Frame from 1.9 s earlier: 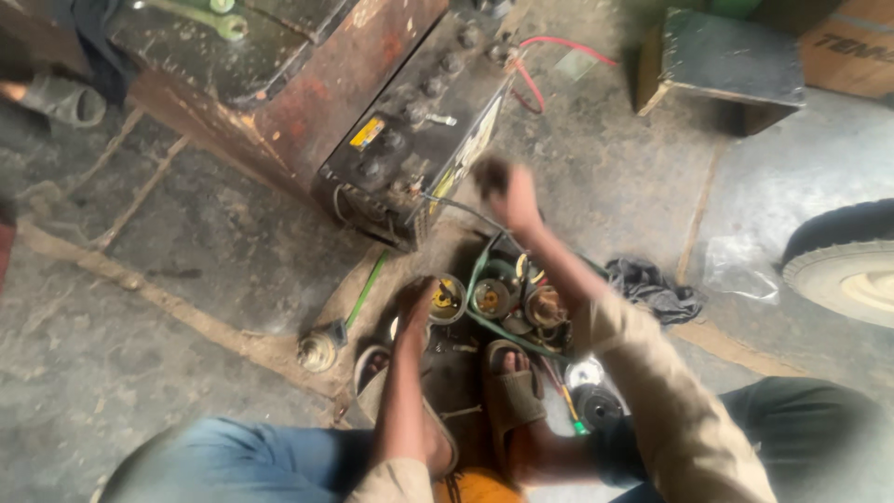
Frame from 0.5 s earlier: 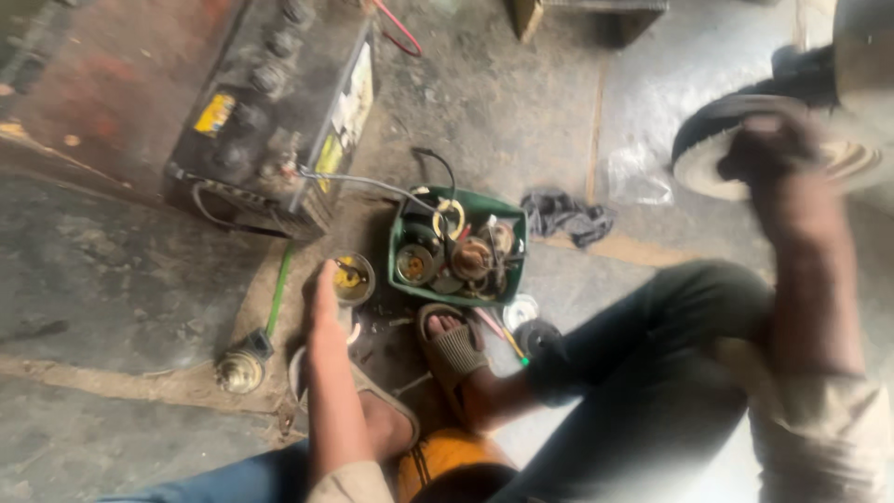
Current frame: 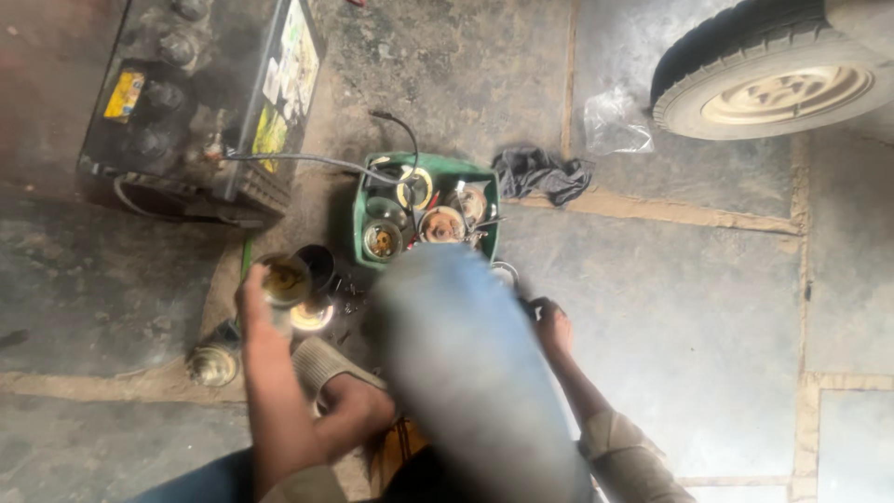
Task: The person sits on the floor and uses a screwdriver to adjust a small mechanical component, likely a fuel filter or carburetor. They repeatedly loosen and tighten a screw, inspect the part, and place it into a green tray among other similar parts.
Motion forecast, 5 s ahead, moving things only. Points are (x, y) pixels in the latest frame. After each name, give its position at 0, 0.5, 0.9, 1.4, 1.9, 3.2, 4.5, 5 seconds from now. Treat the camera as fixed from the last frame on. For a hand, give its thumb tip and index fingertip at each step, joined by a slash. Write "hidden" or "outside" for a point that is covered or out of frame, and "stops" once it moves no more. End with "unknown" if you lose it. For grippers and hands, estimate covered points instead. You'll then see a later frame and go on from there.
round metal horn housing with yellow interior: (284, 279) (269, 289) (269, 292) (261, 298) (244, 306) (199, 336) (298, 272) (318, 250)
black round plastic cover: (535, 313) (572, 330) (530, 321) (530, 321) (530, 321) (530, 321) hidden hidden
thin silver metal disc: (504, 275) (504, 275) (504, 275) (552, 254) hidden (495, 286) stops
small silver metal strip: hidden (576, 356) hidden hidden hidden hidden (371, 247) (363, 249)
left hand: (258, 264)/(265, 265) (250, 277)/(255, 272) (249, 281)/(254, 276) (241, 286)/(247, 280) (217, 292)/(227, 287) (164, 335)/(170, 317) (267, 254)/(270, 252) (287, 233)/(292, 231)
right hand: (522, 304)/(532, 302) (579, 315)/(578, 322) (527, 299)/(554, 291) (555, 253)/(548, 265) (512, 269)/(517, 274) (344, 314)/(334, 306) (359, 260)/(344, 246) (354, 254)/(338, 235)

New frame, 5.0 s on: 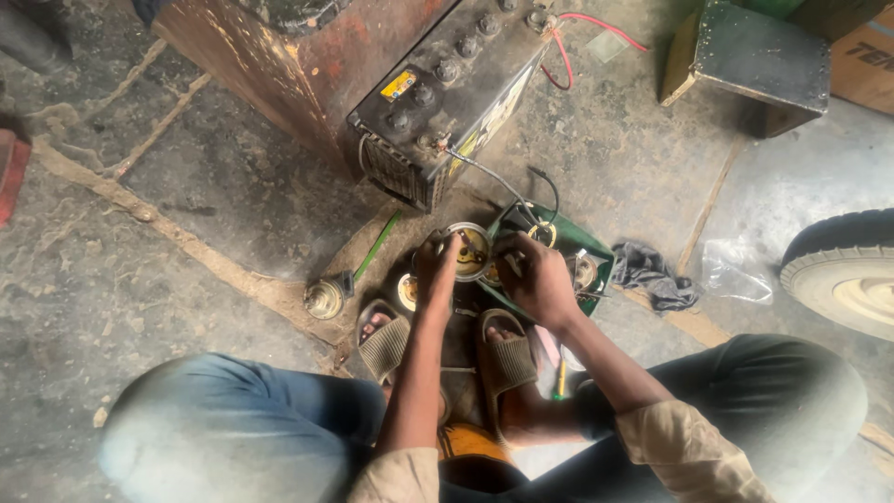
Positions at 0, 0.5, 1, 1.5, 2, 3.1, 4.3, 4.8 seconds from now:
round metal horn housing with yellow interior: (467, 251) (470, 257) (471, 262) (465, 262) (466, 263) (483, 264) (461, 263) (468, 263)
small silver metal strip: (513, 264) (505, 272) (507, 264) (509, 256) (511, 248) (513, 229) hidden hidden
left hand: (458, 227)/(451, 229) (464, 238)/(462, 245) (474, 235)/(471, 241) (465, 233)/(459, 242) (461, 237)/(446, 241) (479, 248)/(474, 242) (472, 249)/(444, 254) (464, 247)/(452, 250)
right hand: (503, 265)/(499, 246) (491, 278)/(493, 258) (488, 283)/(488, 258) (487, 269)/(486, 252) (517, 248)/(508, 230) (527, 240)/(524, 236) (498, 254)/(501, 238) (494, 266)/(500, 247)

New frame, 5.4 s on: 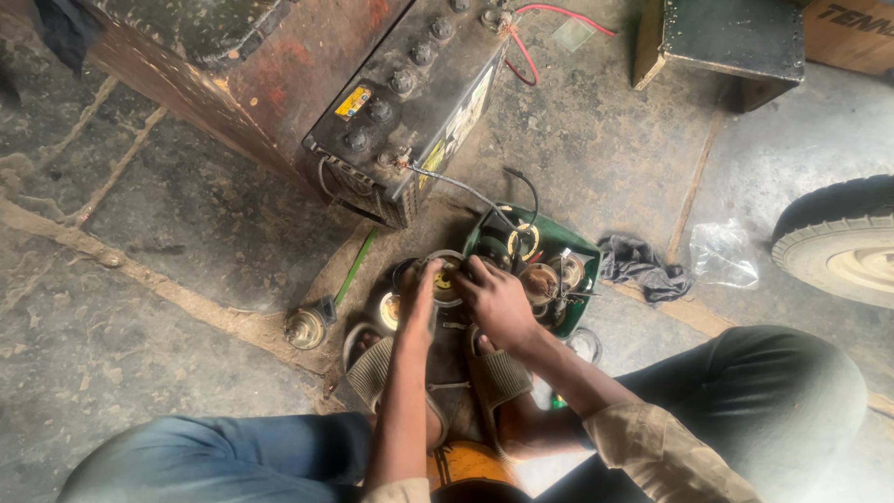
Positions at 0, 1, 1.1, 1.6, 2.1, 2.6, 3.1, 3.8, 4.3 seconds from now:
left hand: (439, 256)/(423, 257) (446, 253)/(430, 258) (446, 254)/(418, 258) (441, 260)/(433, 259) (443, 258)/(438, 244) (443, 258)/(445, 250) (449, 260)/(448, 253) (454, 259)/(446, 245) (455, 259)/(440, 246)
right hand: (473, 300)/(455, 269) (460, 287)/(455, 260) (458, 288)/(454, 261) (455, 288)/(452, 258) (457, 276)/(461, 251) (461, 278)/(455, 268) (463, 281)/(462, 274) (471, 270)/(477, 260) (467, 274)/(465, 267)

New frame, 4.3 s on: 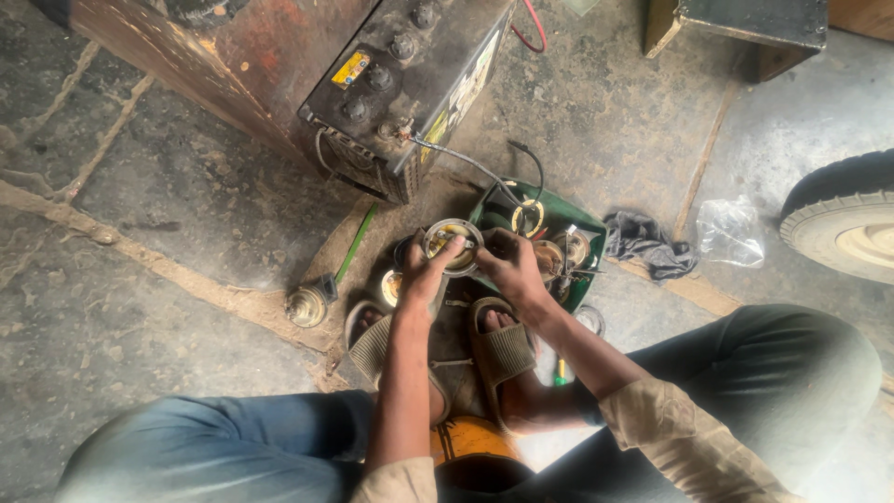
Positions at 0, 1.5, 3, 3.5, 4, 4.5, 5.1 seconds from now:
round metal horn housing with yellow interior: (454, 247) (419, 242) (443, 239) stops
small silver metal strip: (464, 242) (426, 237) hidden hidden hidden hidden hidden
left hand: (462, 236)/(446, 223) (426, 222)/(418, 208) (439, 220)/(387, 211) (435, 215)/(390, 200) (439, 217)/(422, 201) (440, 217)/(414, 203) (440, 214)/(424, 206)
right hand: (473, 251)/(471, 244) (432, 293)/(429, 283) (440, 235)/(445, 226) (436, 233)/(440, 217) stops

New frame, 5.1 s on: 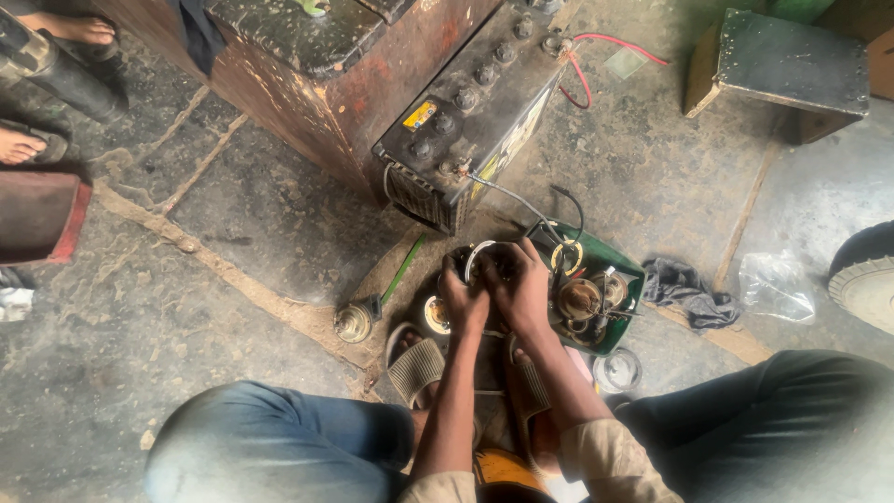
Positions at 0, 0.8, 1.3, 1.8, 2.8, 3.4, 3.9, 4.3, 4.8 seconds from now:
left hand: (492, 245)/(475, 239) (493, 246)/(472, 241) (489, 251)/(477, 241) (490, 253)/(478, 241) (498, 247)/(479, 243) (499, 252)/(475, 247) (497, 253)/(448, 239) (502, 260)/(474, 250) (496, 258)/(458, 238)

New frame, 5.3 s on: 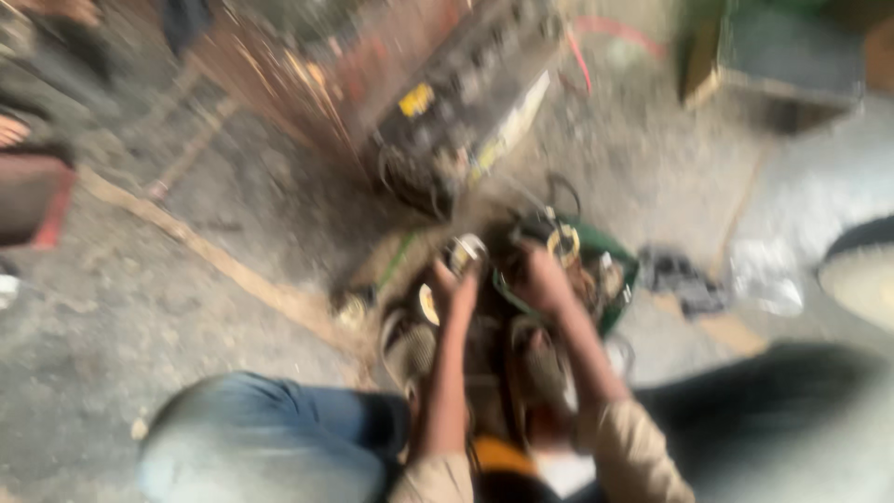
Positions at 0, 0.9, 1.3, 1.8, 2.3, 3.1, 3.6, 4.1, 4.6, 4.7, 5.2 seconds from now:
round metal horn housing with yellow interior: (465, 257) (434, 278) (438, 269) (436, 258) (443, 262) (443, 265) (448, 267) (447, 265) (448, 264) (446, 265) (448, 257)
green and yellow screwdriver: hidden hidden hidden (762, 387) (517, 302) (519, 302) (522, 305) (521, 309) (523, 310) (524, 309) (526, 302)
left hand: (479, 242)/(436, 236) (441, 276)/(421, 259) (439, 260)/(430, 250) (429, 245)/(436, 239) (419, 256)/(462, 243) (430, 249)/(468, 241) (437, 249)/(472, 245) (438, 248)/(468, 245) (440, 246)/(469, 245) (439, 246)/(469, 245) (439, 241)/(466, 234)
right hand: (507, 272)/(505, 241) (608, 444)/(600, 441) (645, 456)/(630, 462) (729, 439)/(729, 399) (535, 336)/(544, 301) (544, 334)/(548, 299) (545, 325)/(552, 308) (544, 330)/(557, 312) (537, 334)/(551, 317) (544, 333)/(553, 316) (543, 328)/(555, 309)

